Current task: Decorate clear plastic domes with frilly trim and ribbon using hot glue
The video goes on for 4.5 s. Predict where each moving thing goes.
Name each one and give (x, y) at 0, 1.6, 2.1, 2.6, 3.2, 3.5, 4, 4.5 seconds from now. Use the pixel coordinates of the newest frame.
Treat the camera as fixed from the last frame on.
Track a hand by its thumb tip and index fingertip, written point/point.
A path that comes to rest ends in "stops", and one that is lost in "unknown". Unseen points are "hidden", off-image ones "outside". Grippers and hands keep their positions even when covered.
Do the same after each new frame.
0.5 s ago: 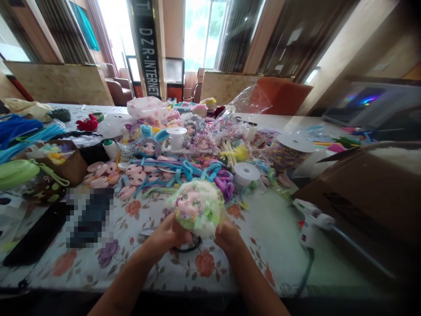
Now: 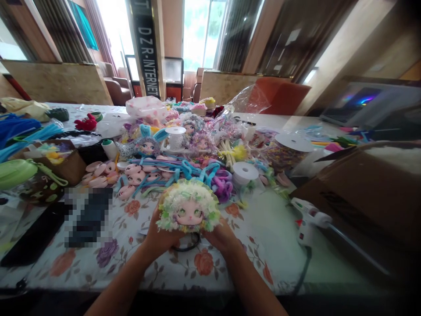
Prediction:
clear dome with doll face and green frilly trim: (189, 209) (171, 197) (147, 186) (125, 176) (148, 189) (151, 193) (181, 204) (152, 191)
pastel green fuzzy pipe cleaner: hidden (210, 200) (210, 200) (217, 221) (203, 211) (202, 209) (208, 210) (201, 208)
right hand: (202, 209)/(193, 198) (180, 215)/(181, 191) (222, 207)/(217, 205) (234, 218)/(231, 224) (205, 215)/(203, 214) (205, 212)/(202, 212) (199, 208)/(201, 217) (207, 214)/(204, 207)

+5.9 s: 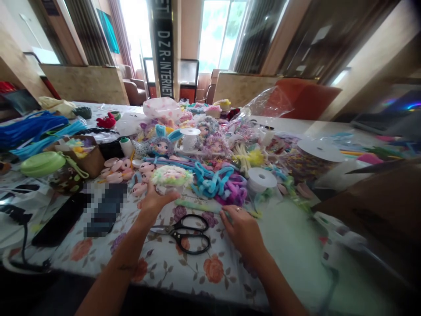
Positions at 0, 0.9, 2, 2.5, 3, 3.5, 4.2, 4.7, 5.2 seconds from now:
clear dome with doll face and green frilly trim: (171, 179) (197, 196) (191, 195) (191, 194) (191, 195) (191, 194) (188, 188) (190, 188) (191, 191)
pastel green fuzzy pipe cleaner: (212, 208) (236, 221) stops
left hand: (174, 194)/(161, 174) (197, 210)/(192, 185) (194, 205)/(186, 185) (196, 206)/(186, 185) (197, 205)/(186, 185) (197, 206)/(185, 186) (188, 199)/(181, 180) (187, 202)/(198, 201) (185, 203)/(195, 205)
right hand: (223, 211)/(221, 212) (219, 188)/(204, 195) (191, 219)/(193, 193) (192, 216)/(195, 192) (193, 217)/(195, 190) (193, 214)/(197, 188) (197, 212)/(198, 189) (203, 208)/(211, 186) (203, 211)/(222, 183)

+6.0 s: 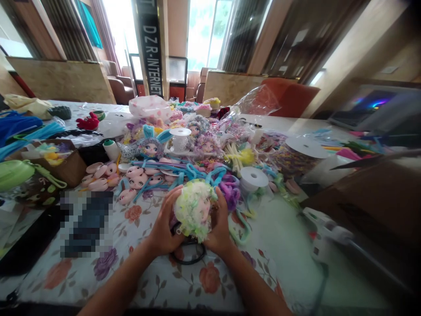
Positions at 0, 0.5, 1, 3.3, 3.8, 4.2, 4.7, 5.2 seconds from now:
clear dome with doll face and green frilly trim: (194, 209) (194, 207) (189, 205) (167, 190) (169, 190) (165, 190) stops
white hot glue gun: (325, 232) (325, 232) (325, 232) (328, 230) (329, 230) (290, 225) (219, 217) (206, 216)
left hand: (189, 228)/(180, 192) (174, 204)/(182, 195) (173, 201)/(178, 192) (170, 200)/(158, 185) (166, 195)/(160, 184) (156, 187)/(162, 185) (170, 197)/(154, 186) (173, 201)/(161, 184)
right hand: (188, 235)/(217, 189) (198, 224)/(203, 183) unknown

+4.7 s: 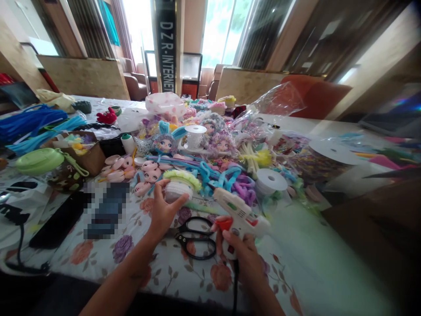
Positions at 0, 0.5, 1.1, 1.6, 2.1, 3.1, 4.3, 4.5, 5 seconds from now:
clear dome with doll face and green frilly trim: (180, 187) (181, 187) (178, 187) (192, 198) (196, 199) (188, 192) (193, 196) stops
white hot glue gun: (238, 217) (223, 214) (224, 213) (223, 217) (213, 221) (228, 215) stops
left hand: (185, 193)/(170, 181) (188, 197)/(176, 180) (187, 194)/(171, 179) (200, 210)/(185, 192) (201, 216)/(186, 196) (194, 203)/(185, 184) (192, 206)/(198, 193) (192, 206)/(199, 194) (191, 207)/(194, 190)
right hand: (223, 228)/(216, 222) (210, 223)/(202, 226) (210, 224)/(201, 232) (208, 227)/(201, 230) (200, 232)/(200, 251) (212, 222)/(206, 232) (212, 223)/(207, 236) stops

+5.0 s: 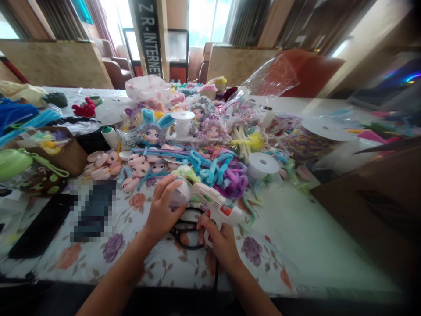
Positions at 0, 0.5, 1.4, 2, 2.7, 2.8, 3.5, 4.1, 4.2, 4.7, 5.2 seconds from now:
right hand: (202, 214)/(199, 227) (202, 212)/(198, 220) (202, 214)/(200, 228) (202, 213)/(196, 221) (202, 215)/(200, 228) (202, 214)/(200, 228) (202, 213)/(197, 216) (203, 214)/(200, 225) stops

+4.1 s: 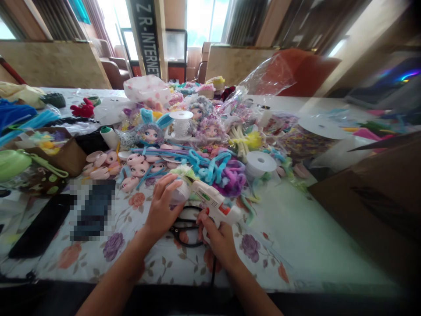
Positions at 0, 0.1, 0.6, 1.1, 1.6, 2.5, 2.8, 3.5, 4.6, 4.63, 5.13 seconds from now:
clear dome with doll face and green frilly trim: (180, 185) (180, 185) (177, 183) (177, 183) (176, 183) (173, 182) (172, 182) (175, 183) (175, 183) (175, 183) (172, 181)
left hand: (181, 196)/(183, 182) (180, 196)/(181, 182) (180, 196)/(175, 178) (180, 195)/(175, 179) (181, 195)/(171, 177) (180, 194)/(167, 176) (180, 193)/(165, 174) (181, 195)/(170, 177) (181, 195)/(171, 177) (181, 195)/(170, 177) (179, 193)/(161, 174)
right hand: (202, 212)/(199, 223) (202, 211)/(199, 223) (201, 212)/(200, 224) (201, 211)/(199, 225) (201, 211)/(196, 213) (201, 213)/(199, 225) (199, 213)/(196, 215) (200, 214)/(198, 224) stops

